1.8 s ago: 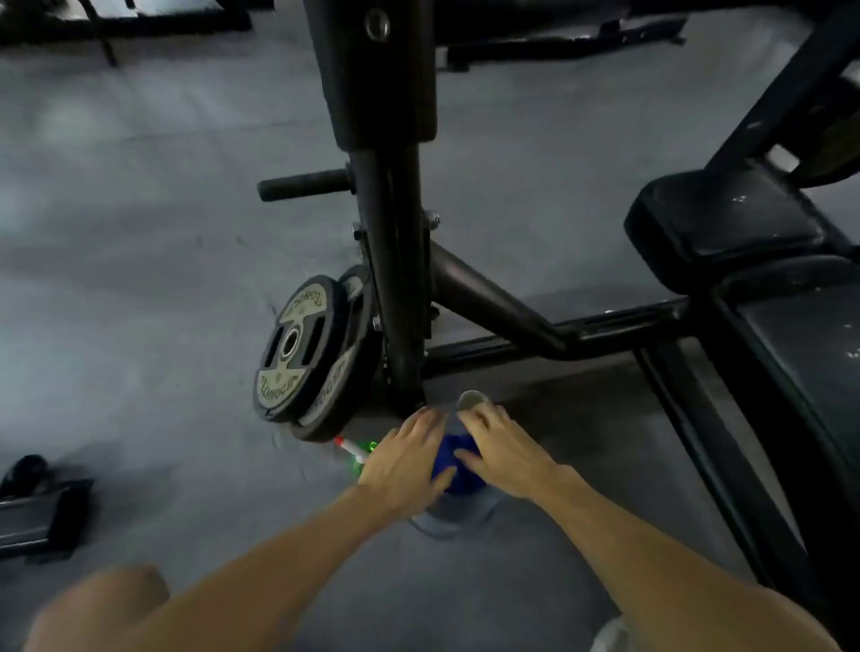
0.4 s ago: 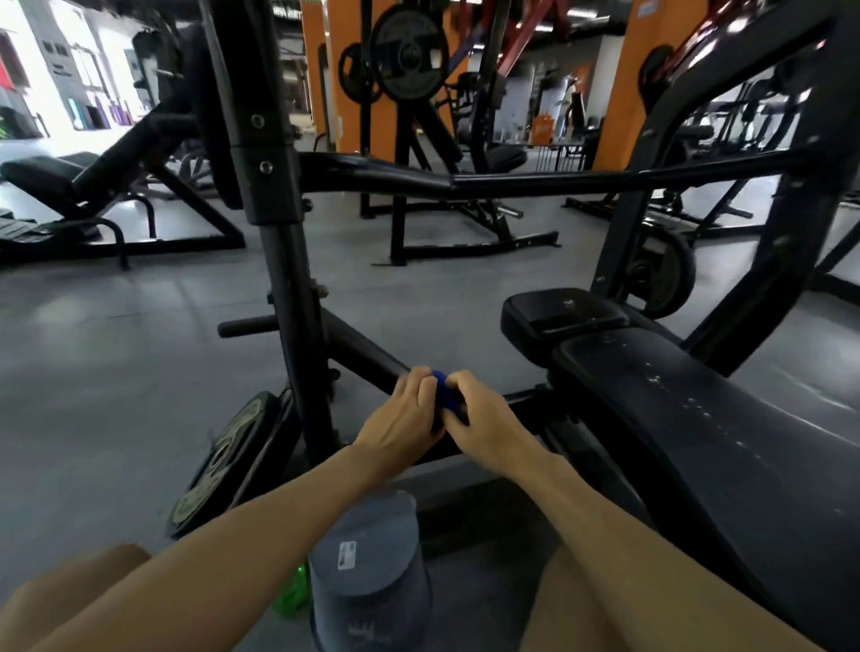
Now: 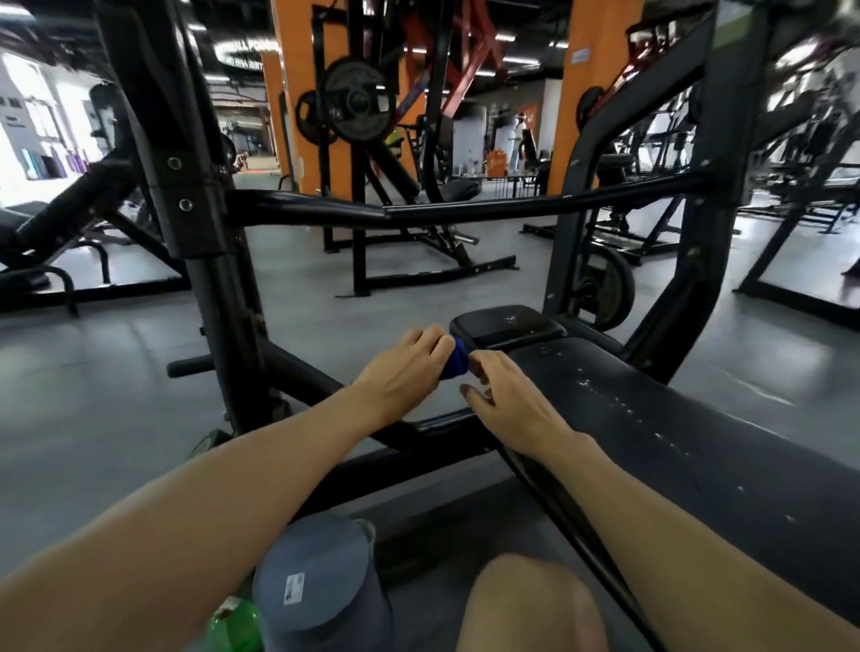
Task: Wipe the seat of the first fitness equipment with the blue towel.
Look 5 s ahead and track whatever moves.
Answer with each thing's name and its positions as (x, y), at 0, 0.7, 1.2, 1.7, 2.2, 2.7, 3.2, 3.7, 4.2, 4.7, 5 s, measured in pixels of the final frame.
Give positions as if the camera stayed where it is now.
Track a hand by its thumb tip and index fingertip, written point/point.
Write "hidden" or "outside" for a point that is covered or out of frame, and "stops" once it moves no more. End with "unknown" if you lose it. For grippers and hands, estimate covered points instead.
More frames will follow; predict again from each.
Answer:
blue towel: (456, 358) (483, 335) (491, 333) (487, 331) (480, 328) (482, 325) (485, 322) (500, 318) (519, 320) (531, 330) (528, 335)
left hand: (439, 369)/(447, 342) (464, 339)/(480, 323) (489, 344)/(488, 348) (478, 334)/(489, 330) (472, 327)/(478, 329) (476, 325)/(480, 325) (480, 320)/(487, 314) (494, 317)/(502, 310) (511, 316)/(521, 309) (517, 328)/(534, 323) (517, 331)/(536, 326)
right hand: (462, 387)/(464, 356) (504, 355)/(503, 342) (494, 347)/(502, 334) (494, 346)/(509, 330) (487, 345)/(489, 343) (485, 352)/(513, 327) (481, 352)/(508, 325) (485, 346)/(508, 329) (496, 342)/(516, 337) (498, 340)/(540, 331) (498, 340)/(537, 338)

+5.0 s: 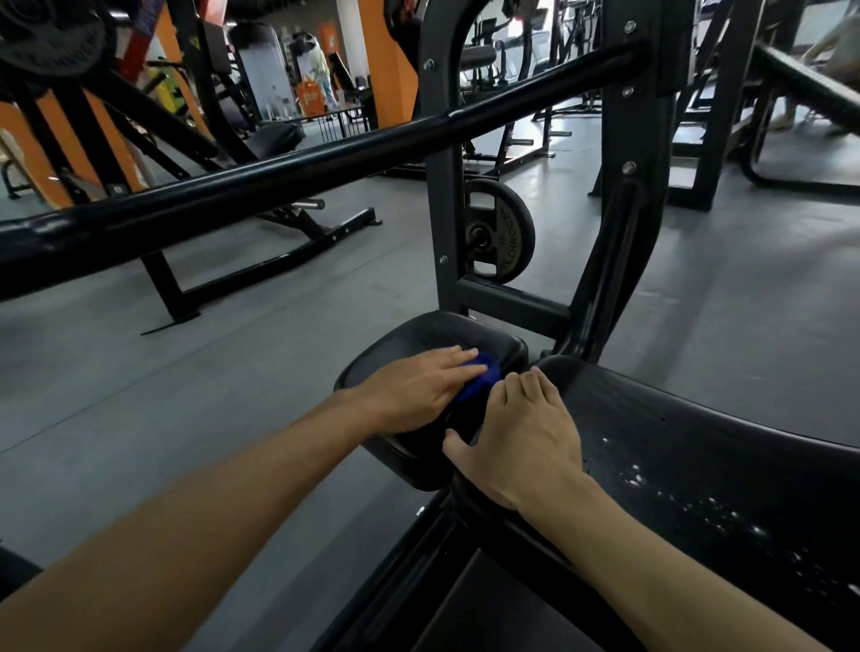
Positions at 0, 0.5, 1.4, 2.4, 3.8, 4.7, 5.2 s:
blue towel: (480, 376) (459, 389) (459, 354) (412, 327) (464, 383) (491, 333) (496, 380)
left hand: (459, 377)/(484, 355) (437, 393)/(459, 370) (439, 358)/(455, 335) (392, 337)/(400, 322) (446, 389)/(455, 357) (474, 333)/(485, 317) (477, 403)/(501, 376)
right hand: (445, 427)/(501, 384) (444, 419)/(494, 363) (422, 414)/(487, 345) (414, 406)/(477, 344) (472, 391)/(482, 344) (465, 400)/(513, 346) (499, 436)/(552, 376)

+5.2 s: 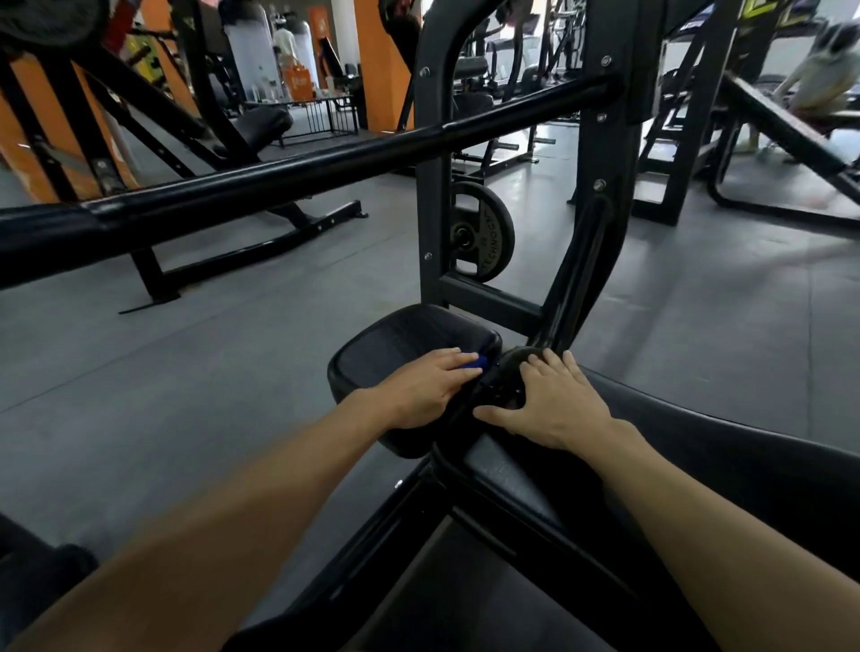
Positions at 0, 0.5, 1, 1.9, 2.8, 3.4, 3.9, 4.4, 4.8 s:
blue towel: (474, 364) (509, 427) (459, 440) (471, 407) (525, 353) (543, 357) (492, 358) (538, 385) (528, 411)
left hand: (457, 383)/(478, 361) (499, 445)/(486, 366) (435, 489)/(427, 369) (443, 386)/(452, 360) (455, 388)/(469, 363) (466, 406)/(471, 367) (470, 424)/(447, 358) (479, 418)/(479, 372) (478, 410)/(482, 368)
right hand: (475, 408)/(522, 363) (524, 442)/(527, 406) (436, 437)/(460, 412) (451, 418)/(453, 386) (497, 357)/(508, 345) (515, 361)/(525, 346) (469, 371)/(476, 377) (532, 400)/(526, 377) (519, 426)/(515, 401)

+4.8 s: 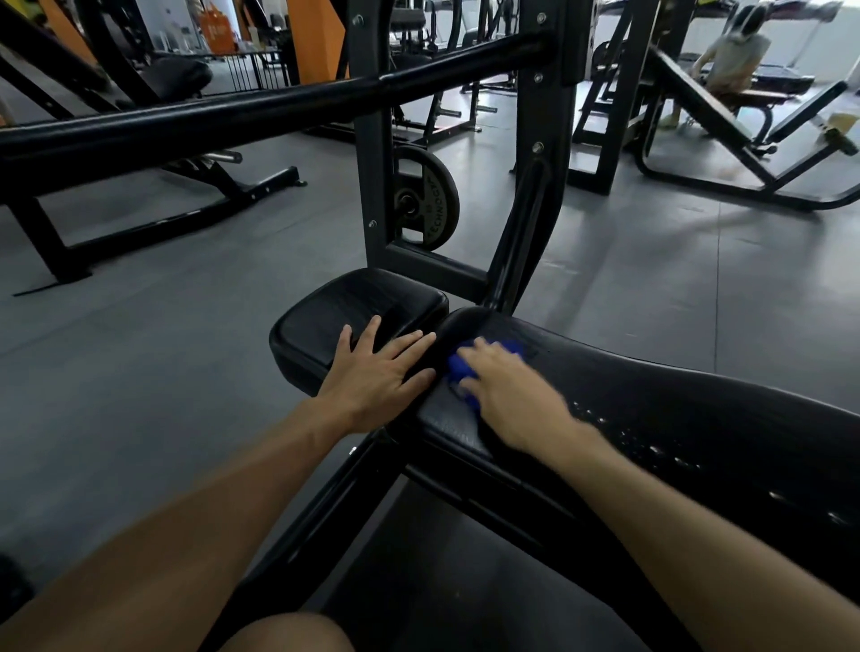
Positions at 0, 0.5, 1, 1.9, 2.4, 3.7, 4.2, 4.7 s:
blue towel: (477, 366) (485, 382) (481, 417) (463, 427) (452, 412) (441, 331) (453, 322) (463, 320)
left hand: (429, 367)/(431, 327) (426, 364)/(430, 328) (422, 362)/(429, 329) (392, 381)/(404, 346) (387, 372)/(405, 344) (421, 378)/(401, 358) (427, 383)/(419, 337) (437, 352)/(424, 344)
right hand: (469, 380)/(464, 357) (475, 391)/(472, 358) (458, 431)/(464, 384) (445, 457)/(442, 400) (438, 437)/(433, 386) (425, 347)/(427, 324) (436, 337)/(435, 314) (450, 338)/(447, 309)

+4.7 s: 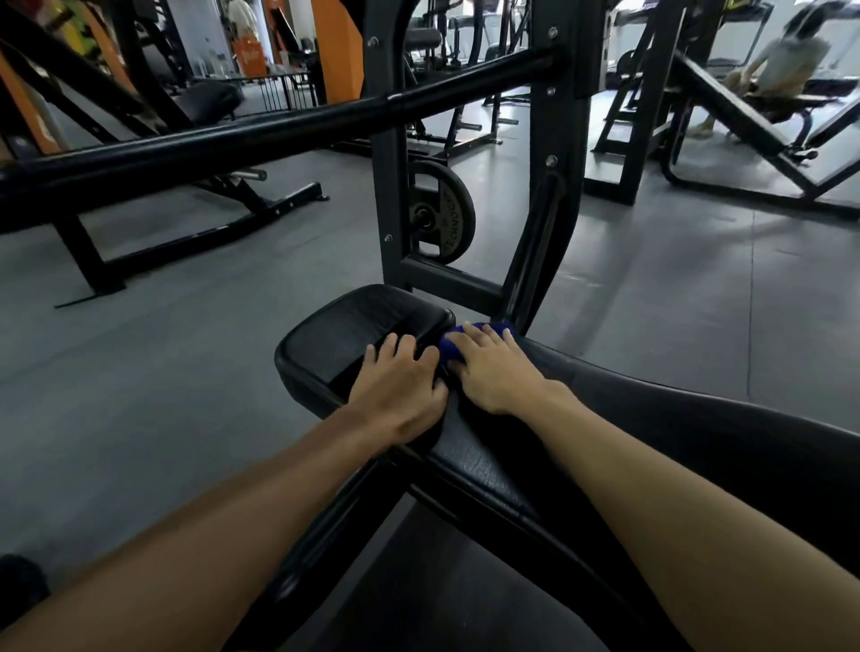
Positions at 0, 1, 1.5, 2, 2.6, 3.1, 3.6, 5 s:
blue towel: (468, 340) (505, 357) (524, 367) (517, 452) (542, 466) (532, 473) (554, 487) (558, 462)
left hand: (438, 374)/(426, 365) (487, 396)/(484, 352) (480, 386)/(482, 357) (464, 402)/(468, 366) (537, 480)/(524, 444) (540, 496)/(506, 459) (561, 498)/(543, 474) (552, 465)/(559, 417)
right hand: (453, 359)/(452, 329) (505, 361)/(502, 331) (506, 385)/(509, 365) (496, 481)/(505, 410) (593, 606)/(606, 508) (614, 635)/(636, 531) (620, 648)/(647, 542) (633, 589)/(662, 503)

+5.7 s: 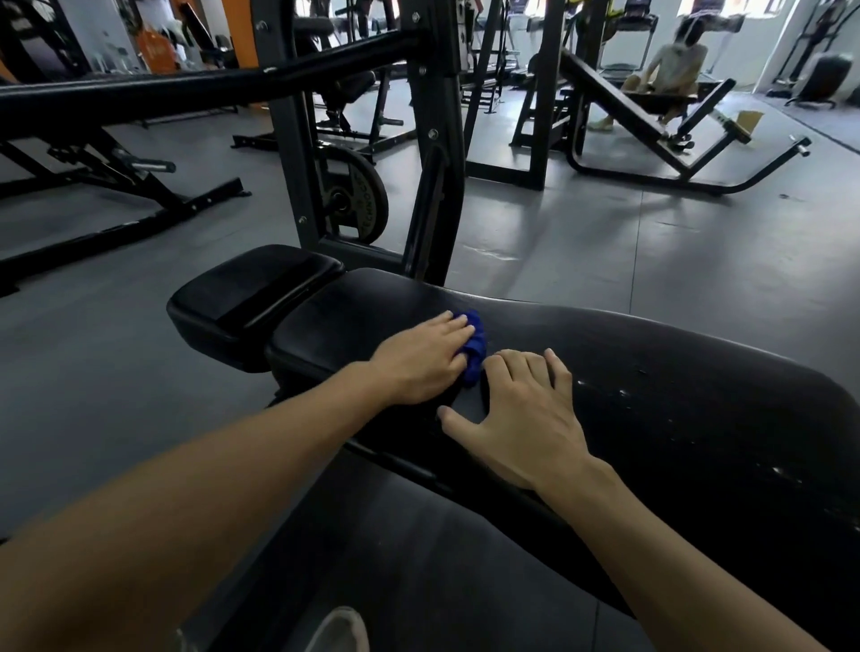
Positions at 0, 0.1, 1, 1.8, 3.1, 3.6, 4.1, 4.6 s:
blue towel: (470, 347) (464, 360) (494, 316) (478, 348) (381, 346) (393, 321) (391, 346) (414, 332)
left hand: (463, 345)/(470, 311) (453, 366)/(465, 330) (485, 317)/(490, 297) (466, 367)/(471, 323) (375, 316)/(387, 300) (372, 318)/(379, 305) (374, 316)/(392, 295) (391, 317)/(406, 299)
right hand: (442, 407)/(480, 370) (446, 401)/(490, 360) (453, 383)/(494, 357) (468, 375)/(501, 368) (351, 360)/(376, 355) (386, 340)/(401, 333) (369, 366)/(376, 334) (411, 347)/(412, 329)

